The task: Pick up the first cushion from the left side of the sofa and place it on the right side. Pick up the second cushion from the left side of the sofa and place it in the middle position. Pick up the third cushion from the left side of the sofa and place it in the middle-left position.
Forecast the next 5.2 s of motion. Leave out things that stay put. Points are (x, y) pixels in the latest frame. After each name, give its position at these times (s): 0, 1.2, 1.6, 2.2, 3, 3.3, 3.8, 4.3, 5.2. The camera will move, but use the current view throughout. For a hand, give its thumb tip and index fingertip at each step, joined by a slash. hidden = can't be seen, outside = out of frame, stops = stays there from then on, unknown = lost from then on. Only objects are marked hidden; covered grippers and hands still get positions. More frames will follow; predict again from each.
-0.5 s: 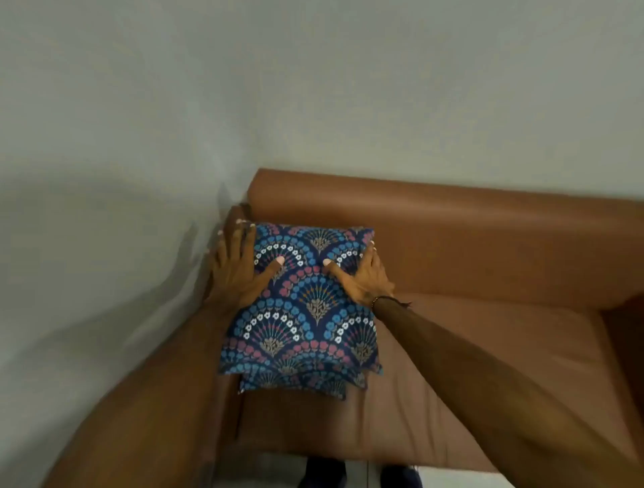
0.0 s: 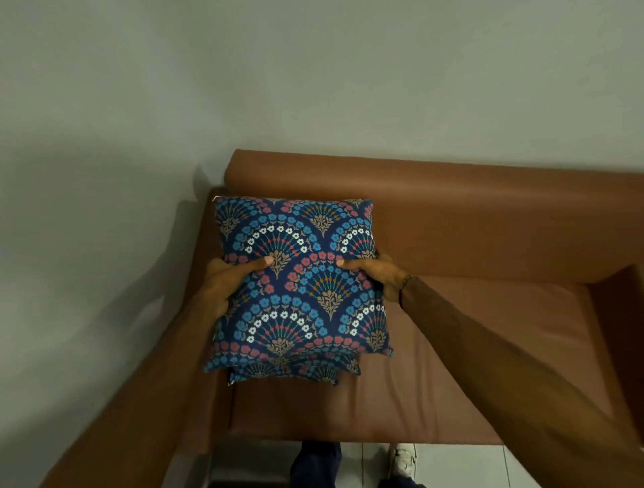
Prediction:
blue fan-patterned cushion: (299, 282) (592, 272) (520, 301) stops
blue fan-patterned cushion: (307, 363) (307, 363) (307, 363) (310, 307) (441, 265) (443, 273) (463, 273) stops
blue fan-patterned cushion: (287, 375) (287, 375) (287, 375) (287, 375) (287, 375) (287, 375) (303, 316) (296, 263) (271, 266)
left hand: (278, 260)/(251, 253) (571, 298)/(544, 272) unknown
right hand: (342, 262)/(362, 251) (618, 300)/(637, 278) unknown

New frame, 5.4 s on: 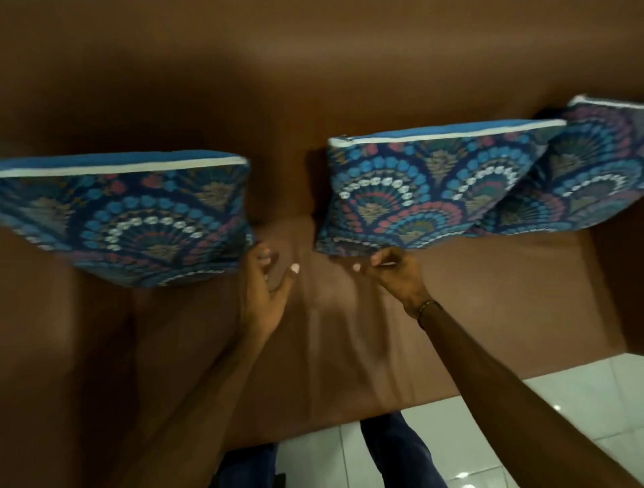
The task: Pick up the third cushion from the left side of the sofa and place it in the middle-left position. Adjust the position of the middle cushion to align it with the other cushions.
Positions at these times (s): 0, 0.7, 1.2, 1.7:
blue fan-patterned cushion: (574, 176) (574, 176) (574, 176) (540, 167)
blue fan-patterned cushion: (428, 189) (390, 192) (377, 191) (377, 191)
left hand: (302, 264)/(276, 242) (379, 226)/(333, 187) (502, 229)/(493, 221) (580, 193)/(541, 159)
right hand: (366, 267)/(384, 262) (461, 216)/(482, 179) (550, 213)/(572, 200) (640, 184)/outside

